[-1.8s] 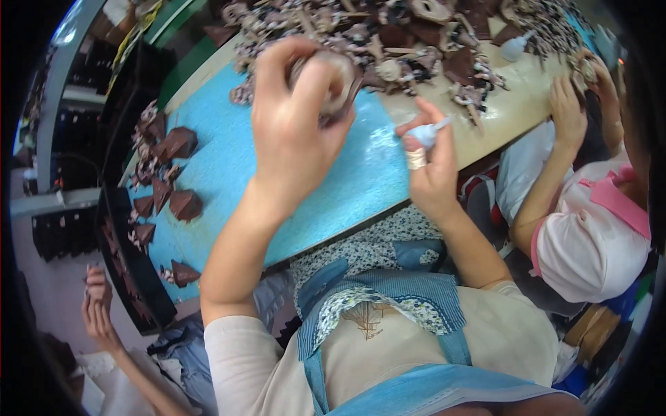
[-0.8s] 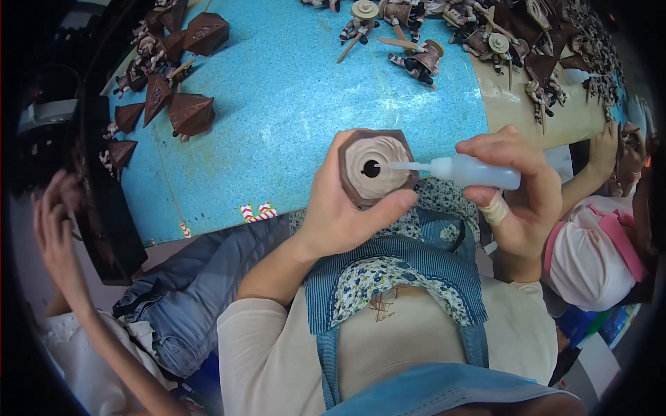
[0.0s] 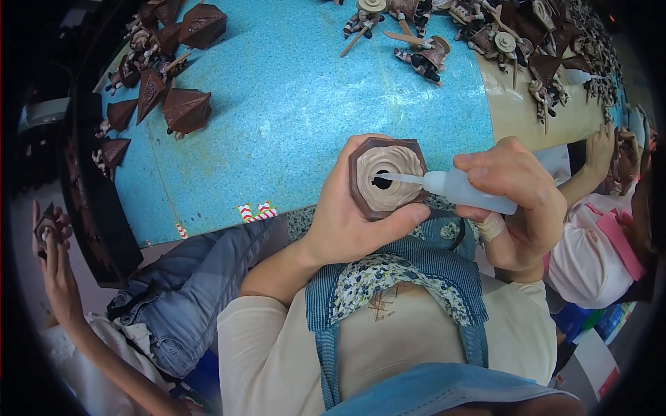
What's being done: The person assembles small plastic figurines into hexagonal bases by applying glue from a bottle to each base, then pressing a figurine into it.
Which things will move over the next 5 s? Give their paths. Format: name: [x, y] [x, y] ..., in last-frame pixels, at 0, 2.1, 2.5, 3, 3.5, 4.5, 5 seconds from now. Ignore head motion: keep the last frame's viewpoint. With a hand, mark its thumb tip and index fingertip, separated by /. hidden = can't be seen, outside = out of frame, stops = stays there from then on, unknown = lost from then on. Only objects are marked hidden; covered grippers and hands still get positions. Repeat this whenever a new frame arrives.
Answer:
translucent glue bottle: [470, 190] [518, 96] stops
brown hexagonal base: [386, 177] [319, 133] [372, 170] [345, 167] [390, 165] [409, 173] [400, 159]
small figurine with hat: [426, 57] [419, 113] [438, 173] [441, 163] [450, 158] [427, 175] [423, 164]
left hand: [422, 221]/[396, 144] [350, 175]/[296, 91] [424, 215]/[401, 123] [409, 180]/[375, 152] [424, 201]/[388, 128] [427, 169]/[409, 143] [431, 185]/[401, 133]
right hand: [454, 215]/[475, 176] [409, 132]/[427, 91] [435, 203]/[439, 140] [422, 184]/[444, 127] [455, 163]/[445, 115] [432, 184]/[436, 183] [431, 169]/[427, 156]

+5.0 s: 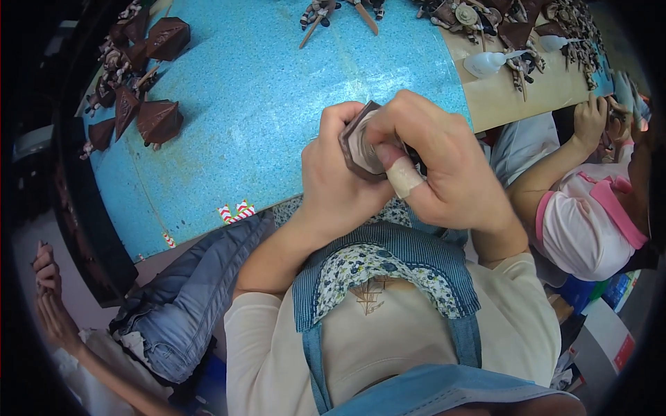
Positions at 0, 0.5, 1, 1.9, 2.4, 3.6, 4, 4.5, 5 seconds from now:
translucent glue bottle: [485, 63] [485, 63] [485, 63] [476, 71] [469, 91] [419, 163] [426, 165] [463, 80] [443, 62]
brown hexagonal base: [366, 141] [368, 165] [157, 130] hidden hidden hidden hidden hidden hidden
small figurine with hat: [383, 140] [379, 164] [122, 121] hidden hidden hidden hidden hidden hidden
brown hexagonal base: hidden hidden hidden hidden [340, 116] [342, 163] [348, 167] [317, 148] [227, 124]
left hand: [404, 165]/[363, 115] [399, 208]/[391, 141] [137, 180]/[157, 93] outside [322, 115]/[355, 91] [377, 208]/[356, 129] [383, 209]/[364, 135] [354, 182]/[306, 111] [276, 135]/[192, 106]
right hand: [396, 146]/[388, 132] [390, 182]/[367, 158] [462, 92]/[517, 56] [460, 73]/[475, 46] [466, 111]/[464, 67] [408, 195]/[421, 145] [417, 193]/[431, 144] [452, 94]/[459, 61] [400, 60]/[409, 3]

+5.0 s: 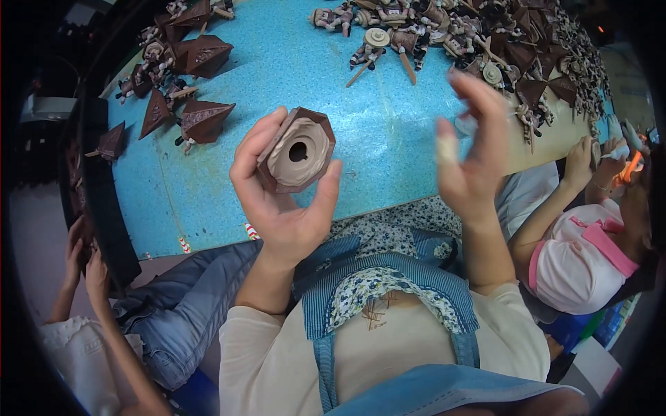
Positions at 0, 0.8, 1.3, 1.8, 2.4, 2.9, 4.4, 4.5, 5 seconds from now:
translucent glue bottle: [465, 125] [465, 125] [465, 125] [465, 125] [465, 125] [465, 125] [498, 146] [496, 168] [446, 208]
brown hexagonal base: [297, 151] [318, 160] [349, 206] [389, 207] [397, 228] [388, 214] [114, 130] stops
small figurine with hat: [371, 48] [425, 155] [422, 201] [422, 208] [417, 241] [389, 211] [109, 127] stops
brown hexagonal base: hidden hidden hidden hidden hidden hidden [376, 152] [383, 176] [374, 198]
left hand: [337, 169]/[267, 127] [345, 204]/[303, 129] [409, 226]/[380, 172] [410, 245]/[400, 180] [413, 261]/[414, 204] [381, 263]/[406, 205] [396, 168]/[384, 128] [416, 211]/[392, 148] [408, 237]/[382, 166]
right hand: [445, 119]/[466, 75] [415, 170]/[420, 137] [406, 225]/[406, 201] [419, 225]/[421, 200] [406, 248]/[416, 229] [435, 200]/[409, 187] [490, 162]/[496, 128] [485, 183]/[497, 144] [441, 224]/[448, 193]

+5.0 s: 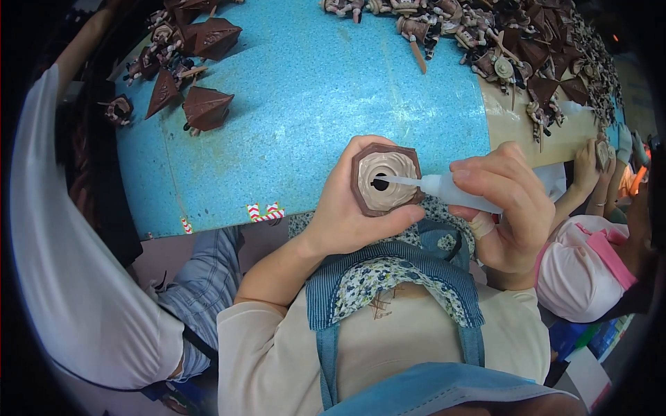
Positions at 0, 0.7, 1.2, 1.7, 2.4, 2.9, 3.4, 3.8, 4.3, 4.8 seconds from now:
translucent glue bottle: [461, 191] [487, 181] [481, 173] [470, 190] [505, 121] stops
brown hexagonal base: [386, 180] [393, 182] [411, 152] [402, 155] [390, 29] [378, 41] [348, 171] [366, 177] [404, 194] [396, 217]
small figurine with hat: [416, 29] [416, 29] [416, 29] [416, 29] [416, 29] [423, 61] [420, 166] [441, 167] [439, 203] [416, 232]
left hand: [418, 221]/[395, 148] [420, 218]/[396, 158] [401, 186]/[391, 118] [390, 174]/[381, 119] [411, 60]/[373, 18] [397, 63]/[371, 36] [396, 187]/[367, 151] [401, 206]/[369, 144] [422, 222]/[412, 163] [415, 247]/[413, 185]
right hand: [454, 209]/[463, 177] [473, 195]/[491, 168] [472, 186]/[484, 154] [467, 207]/[472, 178] [491, 129]/[506, 110] [454, 140]/[486, 110] [416, 177]/[418, 150] [446, 177]/[433, 153] [431, 213]/[437, 189] [403, 246]/[418, 218]

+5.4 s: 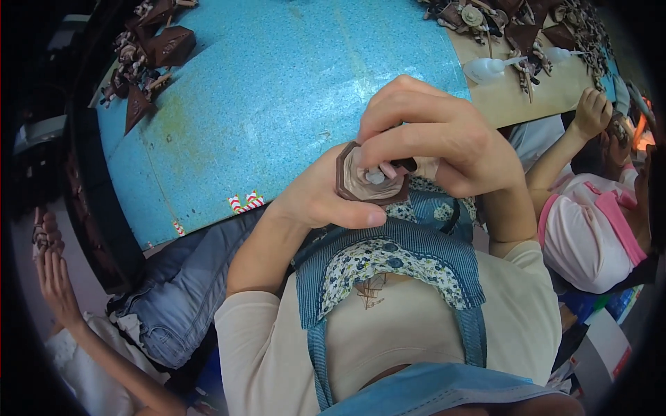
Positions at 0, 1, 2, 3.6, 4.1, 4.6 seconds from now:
translucent glue bottle: [486, 70] [481, 79] [474, 82] [477, 87] [475, 85] [475, 91]
brown hexagonal base: [371, 175] [163, 102] hidden hidden hidden hidden
small figurine with hat: [381, 170] [165, 98] hidden hidden hidden hidden
bunch of brown bases: hidden hidden hidden outside outside [240, 1]
left hand: [383, 228]/[399, 156] outside [204, 24]/outside outside outside unknown
right hand: [404, 180]/[369, 145] [467, 86]/[482, 69] [459, 87]/[474, 70] [460, 92]/[477, 79] [459, 90]/[475, 76] [459, 98]/[476, 82]

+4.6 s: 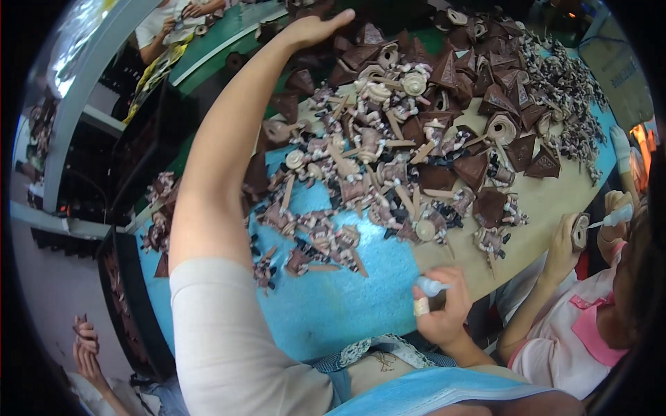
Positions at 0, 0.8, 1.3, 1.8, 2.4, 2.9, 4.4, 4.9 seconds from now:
translucent glue bottle: [430, 286] [423, 286] [426, 279] [429, 275] [429, 278] [425, 277] [395, 332] [353, 373]
bunch of brown bases: hidden [293, 81] [271, 153] [264, 173] [264, 173] [264, 173] hidden hidden
brown hexagonal base: hidden hidden hidden [269, 93] [271, 96] [271, 120] [317, 330] [323, 346]
left hand: [355, 20]/[333, 13] [326, 65]/[303, 64] [289, 121]/[274, 115] [248, 76]/[228, 73] [277, 79]/[273, 78] [276, 136]/[267, 98] [336, 351]/[310, 311] [345, 375]/[326, 327]
right hand: [419, 288]/[432, 276] [411, 290]/[424, 278] [414, 283]/[426, 272] [419, 278]/[430, 271] [416, 284]/[428, 274] [414, 280]/[425, 273] [385, 341]/[390, 314] [353, 378]/[348, 365]

